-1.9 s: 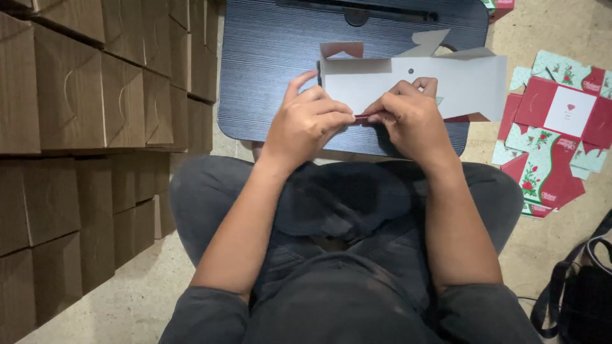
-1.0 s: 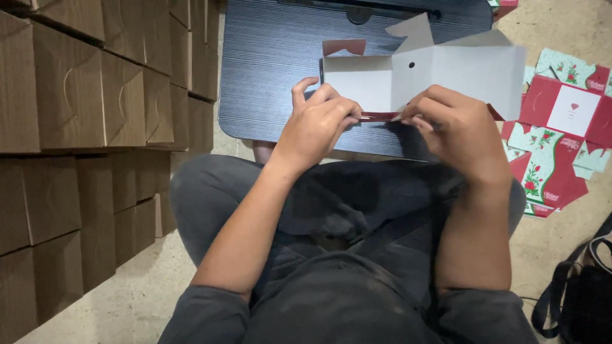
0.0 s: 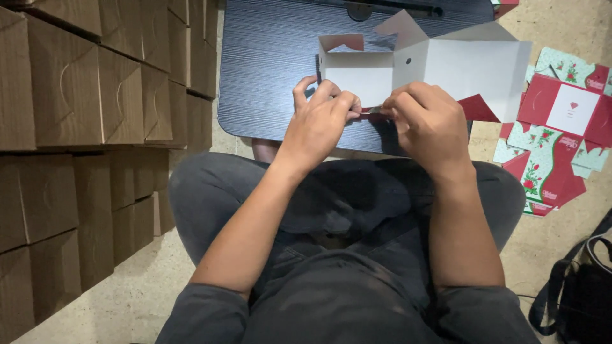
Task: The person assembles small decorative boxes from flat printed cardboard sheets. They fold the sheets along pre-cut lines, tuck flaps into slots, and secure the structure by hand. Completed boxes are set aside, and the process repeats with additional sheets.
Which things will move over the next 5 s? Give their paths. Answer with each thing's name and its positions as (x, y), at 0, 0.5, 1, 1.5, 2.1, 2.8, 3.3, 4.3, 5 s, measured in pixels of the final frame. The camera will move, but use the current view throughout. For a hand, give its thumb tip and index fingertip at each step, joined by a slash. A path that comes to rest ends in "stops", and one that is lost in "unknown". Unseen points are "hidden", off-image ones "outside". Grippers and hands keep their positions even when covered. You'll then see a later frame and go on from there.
red and green floral cardboard box: (402, 76) (397, 73) (397, 73) (399, 74) (378, 86) (346, 63) (342, 60) (347, 61) (347, 61)
left hand: (357, 114)/(354, 112) (357, 113)/(354, 111) (359, 116)/(355, 112) (358, 113)/(356, 112) (313, 113)/(336, 104) (329, 111)/(345, 96) (342, 103)/(352, 99) (347, 111)/(355, 105) (348, 106)/(341, 101)
right hand: (393, 102)/(389, 108) (397, 99)/(394, 105) (383, 102)/(381, 113) (372, 107)/(371, 118) (417, 129)/(403, 129) (357, 129)/(374, 107) (391, 96)/(395, 103) (361, 106)/(369, 110) (384, 96)/(383, 107)

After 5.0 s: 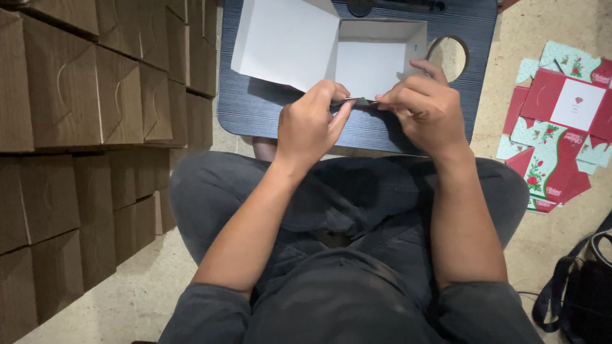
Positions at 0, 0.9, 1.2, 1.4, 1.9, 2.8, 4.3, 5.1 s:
red and green floral cardboard box: (348, 57) (349, 58) (348, 56) (346, 57) (348, 57) (351, 57) (346, 83) (368, 77)
left hand: (349, 103)/(342, 98) (354, 105)/(351, 97) (352, 110)/(347, 103) (352, 104)/(343, 102) (356, 104)/(346, 102) (358, 103)/(362, 95) (317, 76)/(320, 61) (374, 118)/(333, 46)
right hand: (386, 93)/(385, 104) (381, 97)/(391, 106) (375, 99)/(387, 106) (376, 99)/(389, 106) (378, 97)/(389, 106) (377, 94)/(387, 101) (388, 91)/(364, 87) (386, 94)/(398, 82)

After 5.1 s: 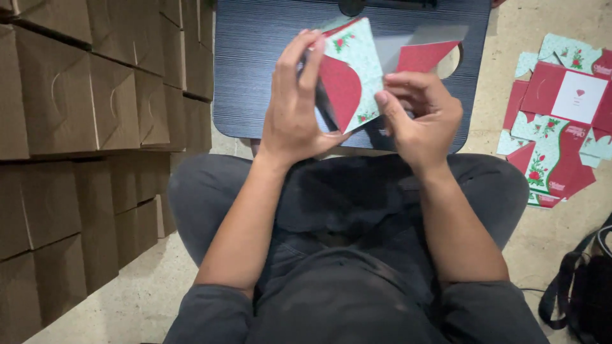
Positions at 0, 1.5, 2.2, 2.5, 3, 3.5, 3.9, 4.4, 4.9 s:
red and green floral cardboard box: (359, 76) (340, 116) (347, 87) (351, 88) (350, 83) (357, 84) (358, 86) (353, 82) (356, 89)
left hand: (367, 117)/(320, 47) (302, 90)/(335, 66) (328, 99)/(304, 37) (326, 94)/(302, 41) (318, 89)/(307, 43) (332, 93)/(307, 44) (342, 100)/(312, 38) (331, 89)/(313, 36) (337, 97)/(323, 43)
right hand: (377, 93)/(389, 80) (347, 160)/(358, 89) (375, 122)/(387, 48) (388, 100)/(391, 62) (408, 96)/(414, 88) (382, 98)/(373, 90) (388, 93)/(375, 86) (377, 130)/(361, 92) (399, 149)/(396, 48)

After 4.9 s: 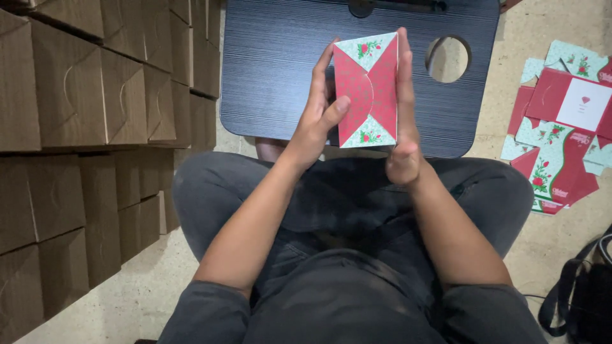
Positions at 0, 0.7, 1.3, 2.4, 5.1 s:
left hand: (347, 98)/(333, 44) (350, 125)/(334, 43) (343, 105)/(329, 42) (352, 113)/(330, 45) (409, 121)/(401, 69)
right hand: (409, 151)/(408, 51) (384, 117)/(409, 39) (395, 105)/(409, 41) (444, 132)/(501, 41) unknown

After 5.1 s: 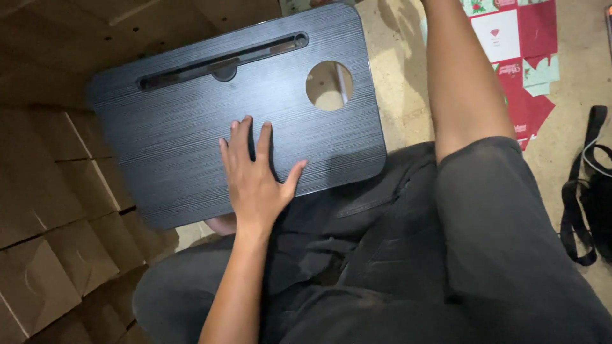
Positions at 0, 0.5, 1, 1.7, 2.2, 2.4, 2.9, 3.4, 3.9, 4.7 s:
red and green floral die-cut cardboard sheet: (501, 55) (501, 55) (500, 61) (530, 45) (556, 68) (410, 68) (289, 141) (284, 143) (260, 137) (235, 148)
left hand: (307, 161)/(268, 124) (283, 190)/(276, 130) (291, 197)/(276, 137) (306, 199)/(278, 140) (284, 184)/(260, 150) (222, 201)/(224, 159) (180, 194)/(149, 169) (172, 205)/(153, 182) (220, 194)/(181, 152) (279, 178)/(262, 141)

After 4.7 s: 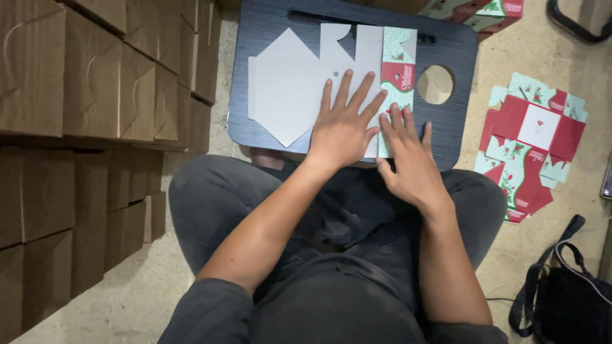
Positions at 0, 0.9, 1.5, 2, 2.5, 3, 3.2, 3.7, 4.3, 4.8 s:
red and green floral die-cut cardboard sheet: (339, 91) (342, 90) (343, 89) (352, 92) (415, 92) (360, 95) (359, 95) (357, 94) (358, 90) (383, 102)
left hand: (378, 129)/(385, 92) (382, 129)/(388, 90) (384, 127)/(389, 90) (354, 110)/(347, 74) (370, 116)/(364, 85) (349, 105)/(323, 51) (349, 113)/(334, 76) (350, 115)/(336, 74) (332, 96)/(331, 69) (390, 116)/(382, 74)
right hand: (380, 161)/(381, 116) (393, 145)/(397, 113) (391, 115)/(398, 84) (428, 112)/(428, 95) (520, 99)/(493, 98) (353, 143)/(367, 95) (366, 147)/(382, 113) (368, 115)/(388, 79) (366, 115)/(396, 86) (411, 114)/(410, 87)

